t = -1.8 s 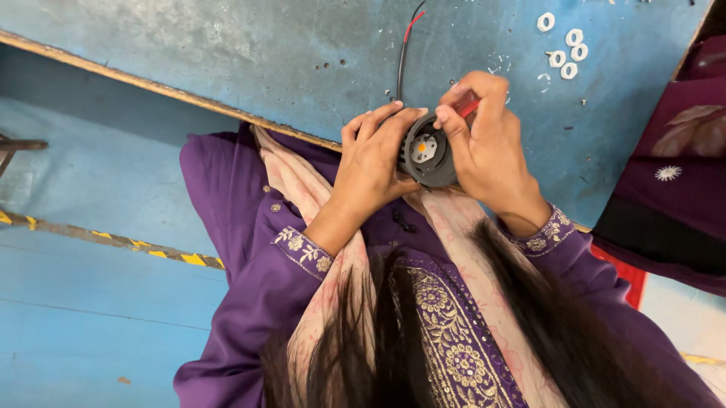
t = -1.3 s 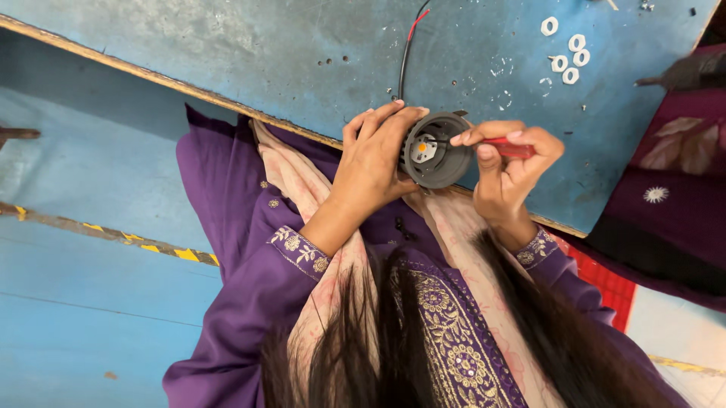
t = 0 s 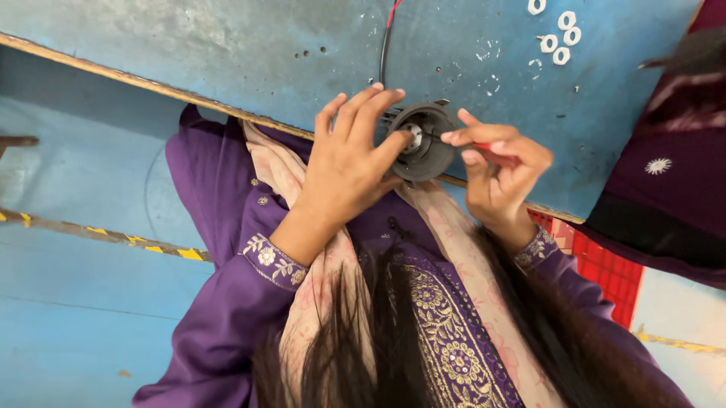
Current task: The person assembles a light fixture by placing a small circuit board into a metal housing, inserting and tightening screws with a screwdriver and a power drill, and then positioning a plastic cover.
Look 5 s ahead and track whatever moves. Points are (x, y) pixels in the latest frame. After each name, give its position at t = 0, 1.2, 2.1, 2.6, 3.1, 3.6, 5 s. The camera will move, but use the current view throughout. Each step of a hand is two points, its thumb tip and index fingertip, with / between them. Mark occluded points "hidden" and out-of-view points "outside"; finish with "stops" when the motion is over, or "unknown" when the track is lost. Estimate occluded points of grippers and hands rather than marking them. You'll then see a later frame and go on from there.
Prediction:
red-handled screwdriver: (474, 146) (477, 138) (480, 79) (466, 51) stops
green electric screwdriver: (698, 54) (698, 54) (698, 54) outside (688, 141) (670, 125) (663, 127)
left hand: (400, 171)/(406, 131) (394, 145)/(386, 104) (366, 105)/(369, 98) (409, 131)/(418, 110) (439, 130)/(430, 68) (438, 133)/(436, 69) (439, 138)/(448, 80)
right hand: (467, 151)/(502, 142) (472, 138)/(499, 125) (485, 108)/(507, 97) outside outside outside outside

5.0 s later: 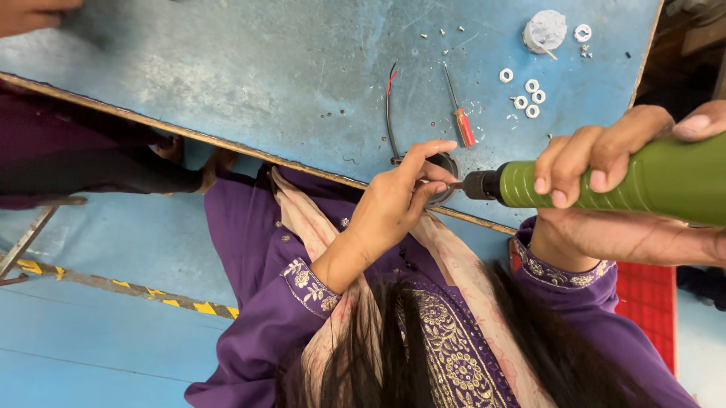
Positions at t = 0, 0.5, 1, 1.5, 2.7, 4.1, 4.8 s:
dark grey round light housing with LED board and wire: (438, 179) (432, 180) (430, 178) (428, 179) (416, 172) (408, 190) (423, 188)
green electric screwdriver: (613, 181) (596, 197) (569, 189) (546, 181) (628, 185) (611, 192) (587, 208)
left hand: (441, 185)/(448, 141) (425, 229)/(434, 145) (423, 213)/(433, 139) (429, 212)/(429, 141) (420, 207)/(398, 134) (424, 218)/(388, 153) (426, 207)/(413, 151)
right hand: outside/(678, 123) (640, 249)/(586, 159) (619, 236)/(569, 154) (615, 215)/(521, 155) outside/(697, 187) outside/(651, 149) (618, 249)/(534, 174)

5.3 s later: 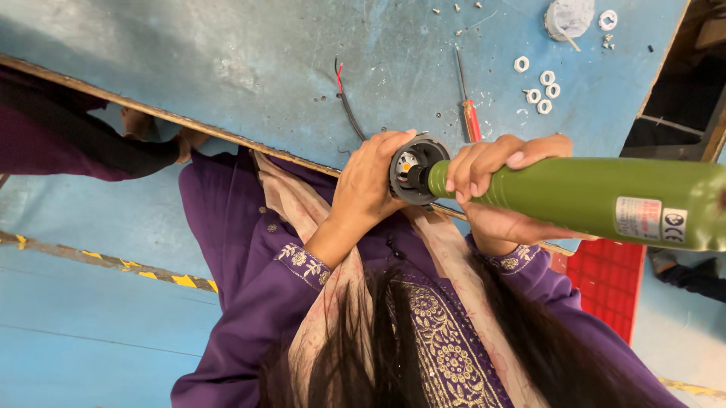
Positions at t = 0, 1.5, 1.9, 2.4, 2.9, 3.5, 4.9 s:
red-handled screwdriver: (467, 103) (467, 103) (467, 103) (467, 103) (467, 103) (473, 126) (455, 168)
green electric screwdriver: (576, 193) (556, 153) (540, 157) (611, 146) (615, 151) (620, 157) (620, 157)
left hand: (421, 189)/(408, 131) (419, 189)/(407, 126) (418, 191)/(406, 125) (399, 203)/(411, 122) (422, 202)/(399, 127) (420, 214)/(409, 142) (417, 207)/(403, 139)
right hand: (600, 239)/(522, 164) (623, 198)/(546, 121) (599, 204)/(535, 120) (704, 201)/(676, 73) (469, 137)/(482, 121) (468, 141)/(480, 119) (459, 173)/(476, 146)

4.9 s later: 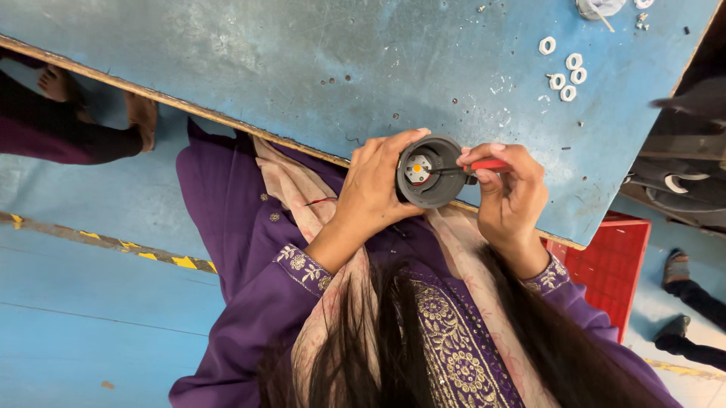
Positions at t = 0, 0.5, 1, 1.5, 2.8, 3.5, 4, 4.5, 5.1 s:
red-handled screwdriver: (474, 167) (469, 173) (475, 170) (466, 179) (460, 159) (468, 181) (473, 174) (471, 176) (466, 173)
left hand: (430, 203)/(419, 133) (431, 202)/(419, 132) (431, 203)/(420, 132) (432, 203)/(421, 133) (429, 203)/(419, 134) (430, 203)/(419, 133) (431, 204)/(422, 136) (424, 203)/(417, 164) (408, 198)/(403, 178)
right hand: (478, 170)/(498, 143) (457, 172)/(487, 168) (461, 170)/(497, 163) (454, 174)/(482, 173) (445, 162)/(485, 145) (454, 177)/(487, 181) (456, 174)/(497, 172) (453, 175)/(493, 173) (451, 172)/(478, 172)

